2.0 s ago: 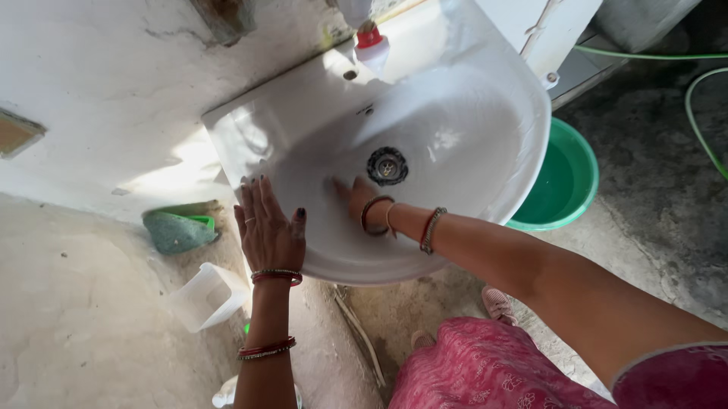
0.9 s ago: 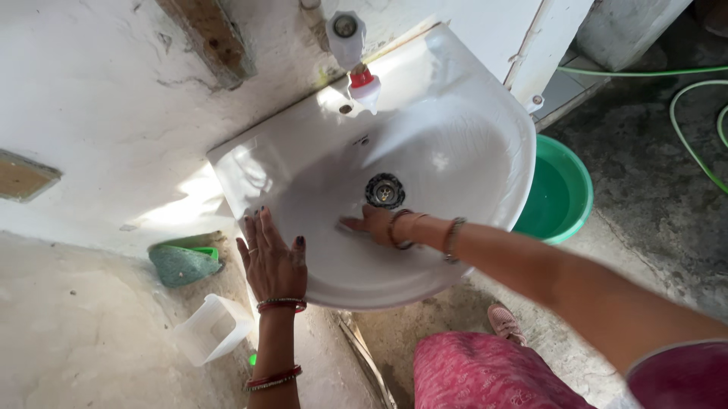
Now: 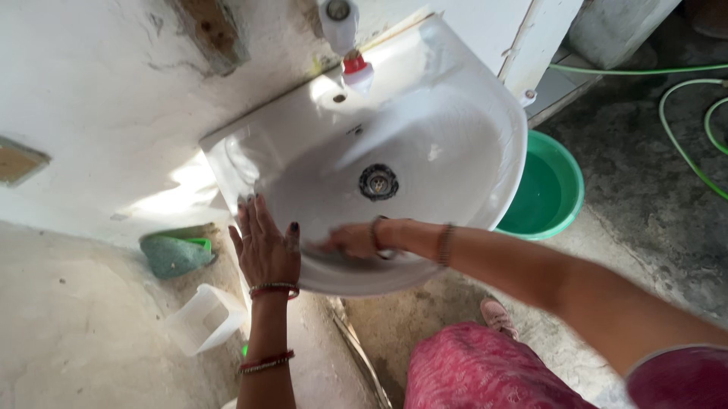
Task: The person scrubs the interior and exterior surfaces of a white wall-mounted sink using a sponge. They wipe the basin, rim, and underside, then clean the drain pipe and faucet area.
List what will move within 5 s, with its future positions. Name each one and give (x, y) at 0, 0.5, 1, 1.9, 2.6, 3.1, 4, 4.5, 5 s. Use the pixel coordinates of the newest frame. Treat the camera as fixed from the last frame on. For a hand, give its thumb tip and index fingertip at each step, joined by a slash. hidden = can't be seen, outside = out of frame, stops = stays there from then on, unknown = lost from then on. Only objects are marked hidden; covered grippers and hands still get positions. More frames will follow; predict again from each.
small grey scrub sponge: (321, 248) (390, 258) (446, 151) (337, 137) (404, 129) (358, 168) (309, 259) (416, 182) (394, 189)
left hand: (295, 224)/(256, 196) (303, 223)/(261, 194) (298, 230)/(257, 203) (360, 238)/(348, 262) (348, 242)/(336, 258) (293, 251)/(264, 230) (291, 236)/(271, 218) stops
right hand: (349, 244)/(318, 247) (399, 241)/(379, 248) (465, 180)/(446, 173) (361, 134)/(361, 138) (416, 127)/(416, 127) (356, 183)/(357, 174) (316, 268)/(324, 272) (433, 195)/(423, 191) (410, 188)/(388, 181)

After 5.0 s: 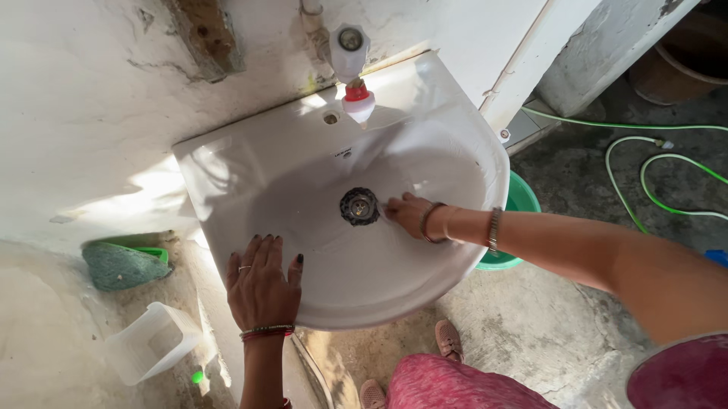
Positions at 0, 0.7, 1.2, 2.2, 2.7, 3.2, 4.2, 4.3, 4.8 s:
small grey scrub sponge: (389, 210) (370, 183) (359, 252) (309, 278) (440, 137) (370, 279) hidden hidden (403, 254)
left hand: (296, 258)/(277, 240) (296, 255)/(278, 239) (291, 253)/(276, 238) (287, 250)/(275, 239) (291, 248)/(278, 234) (286, 244)/(274, 231) (212, 323)/(222, 262) (207, 340)/(209, 268) (315, 259)/(269, 244)
right hand: (404, 210)/(383, 202) (400, 198)/(369, 184) (366, 265)/(349, 250) (317, 282)/(329, 287) (462, 165)/(442, 164) (374, 274)/(385, 280) (257, 274)/(277, 262) (225, 235)/(262, 214) (397, 260)/(392, 251)

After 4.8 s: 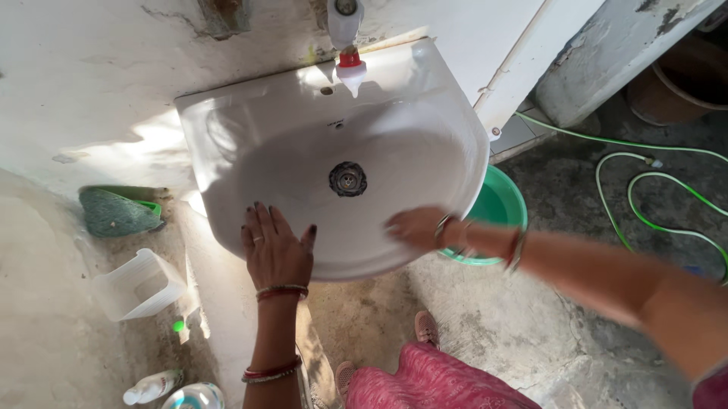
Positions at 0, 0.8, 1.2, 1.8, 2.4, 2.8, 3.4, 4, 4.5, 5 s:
small grey scrub sponge: (394, 231) (380, 223) (389, 236) (390, 64) (401, 64) (409, 65) (468, 166) (359, 290) (332, 248) (431, 153)
left hand: (308, 223)/(266, 206) (305, 229)/(258, 212) (266, 234)/(215, 208) (239, 162)/(204, 133) (271, 145)/(222, 107) (272, 148)/(219, 108) (266, 185)/(225, 151) (326, 248)/(313, 255) (302, 237)/(294, 226) (284, 223)/(258, 204)
right hand: (387, 235)/(384, 228) (385, 229)/(370, 218) (392, 237)/(390, 236) (374, 75)/(382, 62) (334, 104)/(335, 91) (404, 82)/(415, 59) (448, 161)/(460, 178) (357, 264)/(351, 282) (329, 256)/(349, 254) (407, 204)/(411, 159)

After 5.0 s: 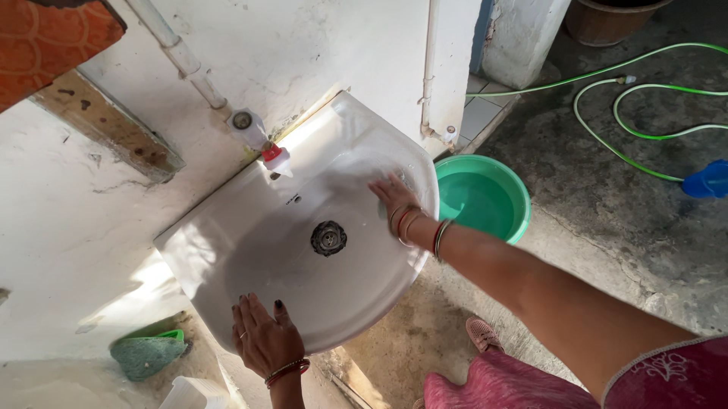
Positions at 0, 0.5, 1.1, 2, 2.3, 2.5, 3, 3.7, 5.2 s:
small grey scrub sponge: (392, 182) (382, 217) (336, 298) (368, 232) (377, 194) (370, 223) (355, 222) (391, 199) (373, 238)
left hand: (278, 302)/(251, 294) (278, 301)/(250, 294) (307, 298)/(273, 285) (375, 231)/(351, 232) (391, 200)/(366, 197) (384, 222)/(359, 221) (371, 224)/(341, 225) (411, 210)/(402, 196) (395, 225)/(366, 236)
right hand: (390, 236)/(378, 194) (375, 254)/(366, 220) (343, 282)/(339, 261) (391, 178)/(398, 183) (389, 177)/(393, 180) (390, 179)/(396, 183) (389, 171)/(392, 173) (389, 171)/(395, 174) (392, 182)/(396, 183)

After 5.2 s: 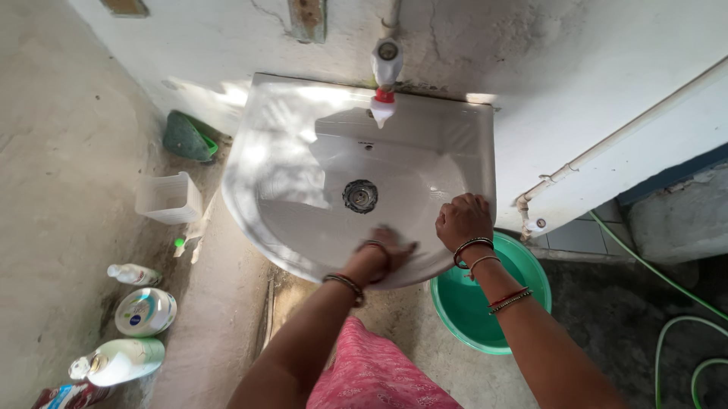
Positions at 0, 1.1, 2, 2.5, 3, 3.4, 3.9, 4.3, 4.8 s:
small grey scrub sponge: (389, 236) (292, 217) (397, 238) (400, 238) (400, 241) (294, 191) (328, 202) (391, 216) (364, 227)
left hand: (415, 246)/(390, 230) (325, 250)/(306, 218) (405, 258)/(382, 231) (399, 256)/(377, 232) (389, 254)/(373, 233) (321, 225)/(308, 193) (341, 224)/(332, 197) (402, 235)/(392, 211) (382, 237)/(367, 221)
right hand: (445, 217)/(448, 221) (439, 230)/(445, 213) (416, 242)/(424, 221) (412, 244)/(423, 222) (413, 244)/(423, 228) (412, 247)/(423, 237) (413, 245)/(422, 237) (412, 244)/(419, 235) (414, 245)/(422, 241)

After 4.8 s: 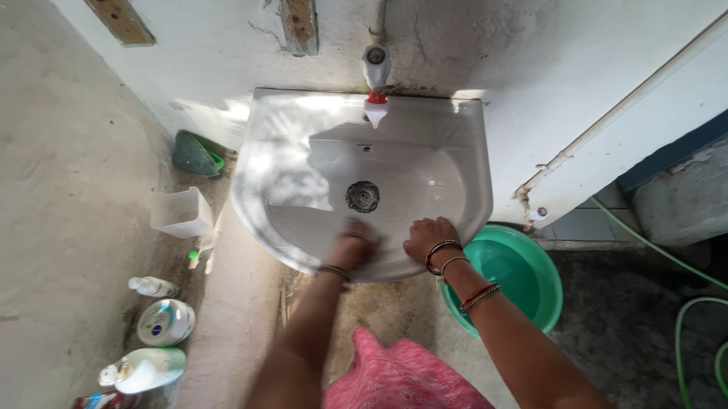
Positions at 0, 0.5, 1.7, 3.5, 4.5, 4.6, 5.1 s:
small grey scrub sponge: (362, 231) (285, 225) (299, 239) (302, 224) (405, 231) (340, 240) (400, 239)
left hand: (379, 238)/(364, 225) (334, 248)/(316, 231) (326, 256)/(316, 252) (326, 243)/(320, 222) (426, 255)/(416, 229) (365, 248)/(354, 220) (406, 254)/(404, 250)
right hand: (409, 242)/(417, 238) (417, 240)/(426, 240) (426, 233)/(434, 227) stops

